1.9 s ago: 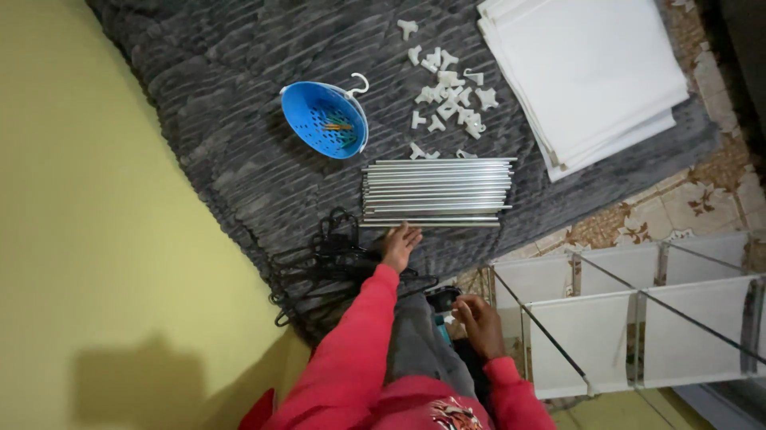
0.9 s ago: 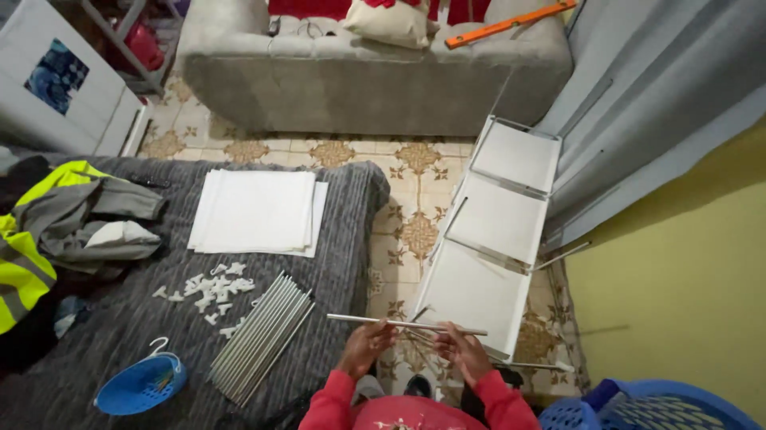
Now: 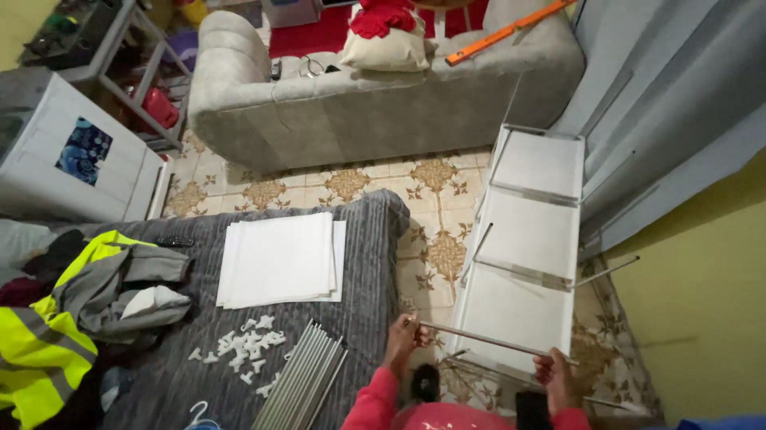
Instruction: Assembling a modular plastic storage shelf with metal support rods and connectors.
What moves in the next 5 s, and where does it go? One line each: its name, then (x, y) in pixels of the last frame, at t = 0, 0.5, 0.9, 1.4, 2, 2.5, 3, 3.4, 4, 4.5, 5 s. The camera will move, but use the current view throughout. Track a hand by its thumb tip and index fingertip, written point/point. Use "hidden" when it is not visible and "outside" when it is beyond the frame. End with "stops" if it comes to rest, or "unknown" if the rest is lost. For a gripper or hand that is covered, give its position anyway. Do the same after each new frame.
silver metal rod: (493, 342) (486, 332) (531, 365) (546, 378) (532, 369) (526, 364) (525, 359) (529, 361) (485, 337) (472, 333) (463, 327)
left hand: (416, 313)/(418, 320) (420, 294)/(418, 297) (459, 322)/(462, 320) (455, 334)/(455, 309) (464, 330)/(466, 328) (453, 305)/(467, 319) (450, 301)/(467, 315) (462, 319)/(464, 326) (427, 293)/(427, 292) (421, 295)/(403, 290) (445, 306)/(448, 314)
right hand: (557, 348)/(546, 351) (565, 373)/(551, 367) (543, 368)/(534, 374) (555, 372)/(542, 379) (539, 370)/(530, 375) (535, 363)/(528, 369) (532, 359)/(525, 366) (528, 353)/(519, 359) (522, 350)/(510, 354) (526, 371)/(537, 367) (535, 363)/(531, 362)

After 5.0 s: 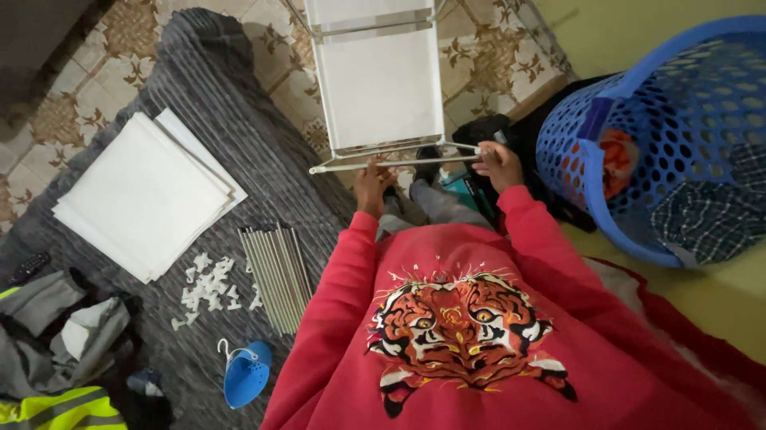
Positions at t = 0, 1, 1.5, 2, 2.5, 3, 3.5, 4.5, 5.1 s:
left hand: (371, 159)/(379, 161) (366, 157)/(376, 162) (366, 157)/(374, 161) (366, 157)/(376, 161) (372, 158)/(377, 161) (375, 156)/(380, 161) (377, 157)/(381, 159) (380, 162)/(383, 162) (346, 167)/(318, 156)
right hand: (485, 147)/(480, 144) (483, 148)/(478, 150) (484, 148)/(478, 149) (484, 149)/(478, 148) (485, 149)/(478, 149) (481, 148)/(476, 152) (459, 157)/(477, 143) (468, 150)/(474, 144) (466, 152)/(473, 143)

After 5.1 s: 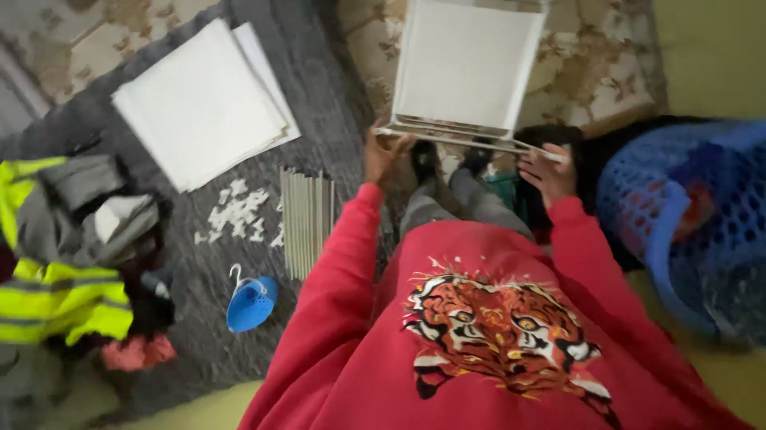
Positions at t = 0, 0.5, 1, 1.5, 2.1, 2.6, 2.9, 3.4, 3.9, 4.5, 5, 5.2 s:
silver metal rod: (464, 142) (455, 145) (456, 144) (460, 143) (481, 133) (490, 136) (490, 147) (484, 158) (484, 158) (483, 157) (483, 159) (477, 161)
left hand: (407, 136)/(382, 117) (408, 134)/(386, 120) (406, 131)/(385, 123) (395, 131)/(374, 118) (399, 130)/(396, 125) (397, 138)/(392, 130) (399, 137)/(396, 130) (395, 136)/(398, 137) (395, 136)/(398, 139) (385, 132)/(390, 136) (390, 139)/(394, 139) (389, 144)/(393, 140)
right hand: (538, 154)/(546, 146) (523, 152)/(544, 146) (525, 148)/(543, 145) (523, 148)/(538, 142) (562, 133)/(575, 125) (574, 145)/(585, 139) (575, 144)/(587, 139) (592, 143)/(586, 139) (587, 142)/(581, 139) (586, 145)/(579, 145) (574, 149)/(567, 149) (578, 149)/(571, 147)

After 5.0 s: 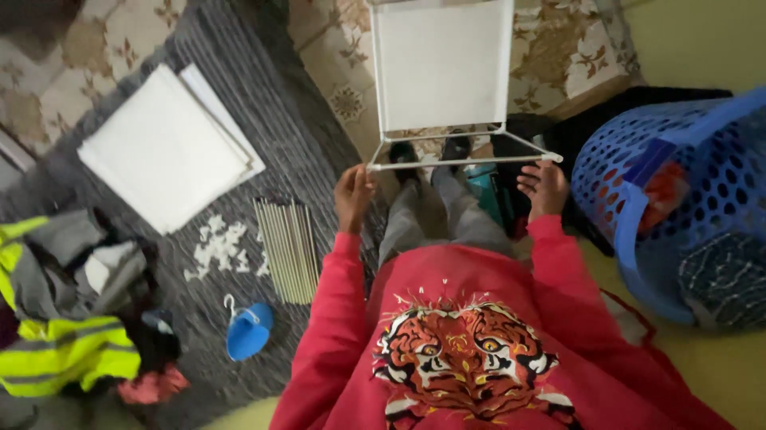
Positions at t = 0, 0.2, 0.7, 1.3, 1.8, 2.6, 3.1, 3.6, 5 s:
silver metal rod: (463, 161) (458, 164) (475, 131) stops
silver metal rod: (314, 253) (314, 253) (314, 253) (314, 253) (314, 253) (314, 253) (314, 253) (314, 253) (329, 302)
left hand: (361, 169)/(366, 166) (361, 174)/(365, 167) (357, 185)/(362, 180) (345, 172)/(354, 175) (335, 176)/(344, 173) (352, 276)/(357, 270) (377, 293)/(381, 286) (367, 287)/(371, 280) (330, 315)/(333, 310)
right hand: (547, 162)/(541, 160) (551, 163)/(545, 159) (530, 166)/(519, 170) (508, 158)/(502, 157) (470, 163)/(465, 160) (406, 197)/(404, 200) (423, 224)/(421, 222) (391, 250)/(391, 247) (329, 273)/(331, 266)

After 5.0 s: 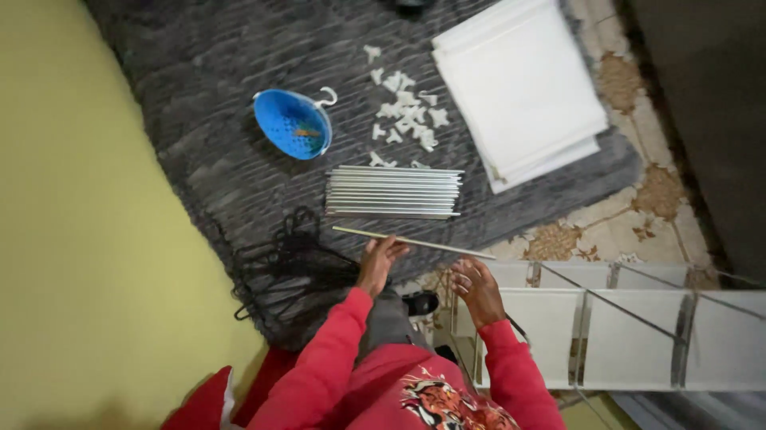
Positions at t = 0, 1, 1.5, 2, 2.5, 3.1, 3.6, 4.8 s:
silver metal rod: (414, 242) (575, 363) (593, 410) (597, 411) (602, 362) (595, 359) (587, 354) (571, 391)
left hand: (389, 236)/(390, 236) (577, 286)/(571, 294) (624, 341)/(619, 335) (621, 331)/(597, 330) (610, 275)/(599, 278) (601, 265)/(583, 270) (596, 264)/(576, 268) (578, 309)/(572, 307)
right hand: (470, 266)/(465, 259) outside outside outside outside outside outside outside

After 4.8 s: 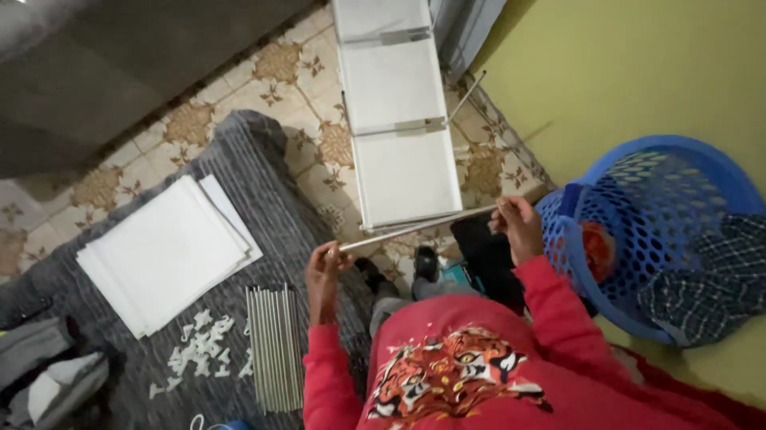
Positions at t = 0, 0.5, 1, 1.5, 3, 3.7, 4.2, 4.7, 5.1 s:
silver metal rod: (419, 227) (461, 207) (461, 208) (435, 197) (361, 232) (378, 211) (351, 226) (356, 234) (338, 288)
left hand: (333, 250)/(338, 245) (380, 227)/(384, 224) (380, 231)/(383, 226) (349, 216)/(354, 216) (290, 286)/(302, 291) (310, 246)/(313, 249) (277, 292)/(303, 296) (297, 313)/(319, 304) (280, 363)/(291, 360)
right hand: (503, 202)/(499, 203) (543, 182)/(537, 182) (541, 180)/(537, 182) (516, 171)/(514, 176) (418, 165)/(418, 175) (452, 159)/(452, 170) (401, 152)/(404, 165) (393, 152)/(395, 163) (375, 220)/(380, 225)

